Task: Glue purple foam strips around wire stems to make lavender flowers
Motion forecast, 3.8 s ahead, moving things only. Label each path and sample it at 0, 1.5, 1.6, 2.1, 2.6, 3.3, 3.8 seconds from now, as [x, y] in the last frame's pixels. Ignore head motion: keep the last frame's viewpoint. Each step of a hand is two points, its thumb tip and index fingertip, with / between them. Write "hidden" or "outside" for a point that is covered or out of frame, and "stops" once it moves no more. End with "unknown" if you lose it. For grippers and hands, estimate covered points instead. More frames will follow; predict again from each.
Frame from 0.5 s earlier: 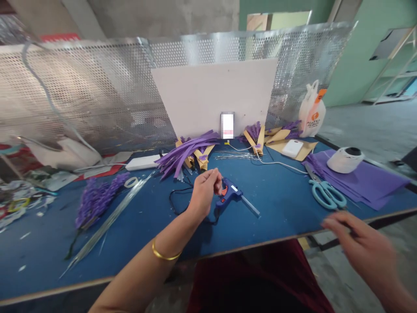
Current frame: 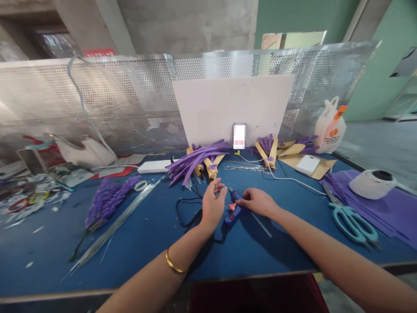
blue hot glue gun: [235, 205] [241, 198] [241, 199] [242, 198] [242, 198] [243, 200] [240, 194]
left hand: [226, 187]/[222, 179] [247, 205]/[245, 209] [248, 205]/[246, 210] [247, 203]/[246, 208] [248, 203]/[246, 210] [249, 206]/[248, 212] [244, 197]/[243, 198]
right hand: [237, 200]/[245, 201] [250, 192]/[247, 188] [246, 195]/[242, 188] [240, 189]/[238, 187] [246, 181]/[248, 188] [241, 188]/[244, 192] [245, 178]/[246, 179]

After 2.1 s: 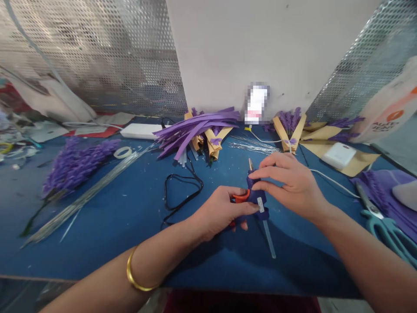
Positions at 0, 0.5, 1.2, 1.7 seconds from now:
blue hot glue gun: [257, 197] [258, 199] [257, 199] [254, 189]
left hand: [263, 205]/[258, 210] [266, 207]/[258, 214] [265, 209]/[260, 214] [259, 196]/[254, 193]
right hand: [255, 182]/[251, 179] [267, 171]/[267, 182] [255, 180]/[257, 186] [264, 165]/[262, 166]

